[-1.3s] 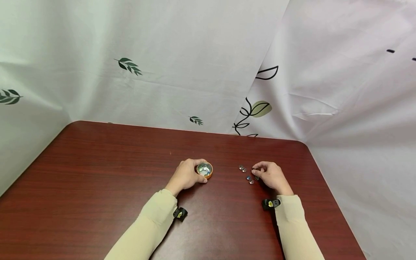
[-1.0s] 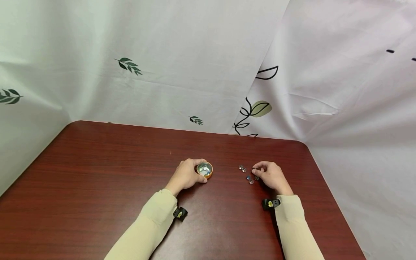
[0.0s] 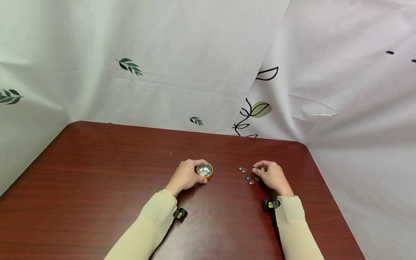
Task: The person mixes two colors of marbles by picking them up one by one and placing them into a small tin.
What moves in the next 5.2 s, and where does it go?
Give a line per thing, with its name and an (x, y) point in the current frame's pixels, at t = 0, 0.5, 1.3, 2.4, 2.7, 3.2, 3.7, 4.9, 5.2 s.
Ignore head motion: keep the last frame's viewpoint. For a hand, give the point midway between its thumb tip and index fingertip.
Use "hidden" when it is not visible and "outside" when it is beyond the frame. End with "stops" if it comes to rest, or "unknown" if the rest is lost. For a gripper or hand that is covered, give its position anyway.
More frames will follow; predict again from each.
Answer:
flat glass marble: (254, 168) (252, 168) (250, 167) (240, 166) (237, 163) (231, 161) (224, 162) (211, 166) (211, 166)
right hand: (252, 170) (251, 170) (248, 169) (238, 168) (234, 166) (228, 163) (221, 164) (208, 169) (207, 169)

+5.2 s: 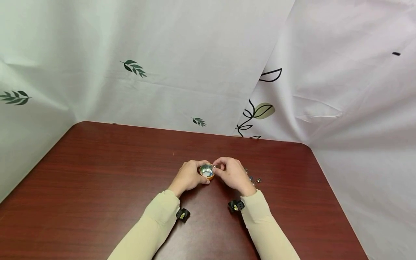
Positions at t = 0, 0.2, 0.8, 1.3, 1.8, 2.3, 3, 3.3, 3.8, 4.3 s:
right hand: (210, 170) (210, 170) (208, 171) (209, 171) (209, 171) (209, 170) (212, 171) (213, 171) (220, 168) (227, 167)

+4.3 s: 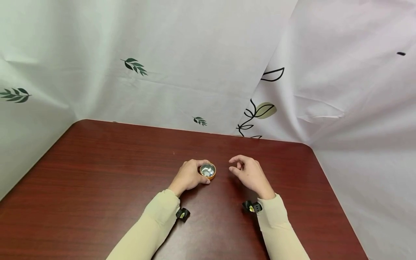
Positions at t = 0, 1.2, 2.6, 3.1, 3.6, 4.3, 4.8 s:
right hand: (228, 167) (248, 172) (260, 179) (259, 183) stops

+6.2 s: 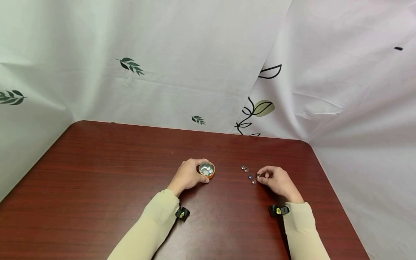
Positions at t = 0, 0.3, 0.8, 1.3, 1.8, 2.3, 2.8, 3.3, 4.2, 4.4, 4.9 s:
flat green glass marble: (259, 176) (258, 175) (258, 173) (257, 171) (254, 170) (252, 168) (247, 167) (240, 167) (223, 165) (220, 166) (213, 168)
right hand: (256, 179) (257, 178) (256, 176) (255, 174) (252, 173) (250, 172) (245, 171) (237, 170) (219, 168) (216, 169) (210, 171)

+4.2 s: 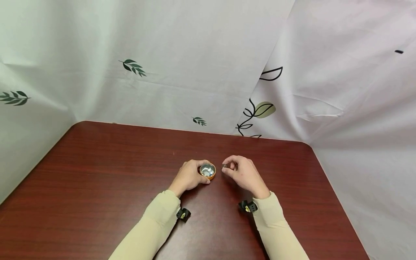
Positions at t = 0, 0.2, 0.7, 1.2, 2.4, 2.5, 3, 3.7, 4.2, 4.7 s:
flat green glass marble: (224, 166) (221, 167) (214, 169) (211, 171) (210, 171) (210, 171) (210, 170) hidden hidden hidden
right hand: (220, 170) (217, 170) (210, 172) (207, 175) (206, 175) (206, 175) (207, 174) (214, 173) (225, 172) (235, 174)

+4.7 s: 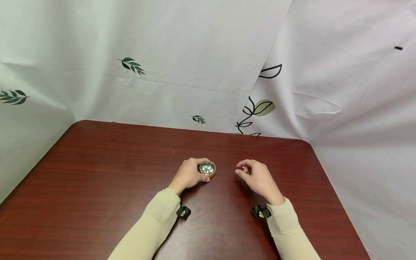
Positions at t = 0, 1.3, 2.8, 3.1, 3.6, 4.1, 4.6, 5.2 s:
right hand: (235, 172) (252, 180) (253, 183) stops

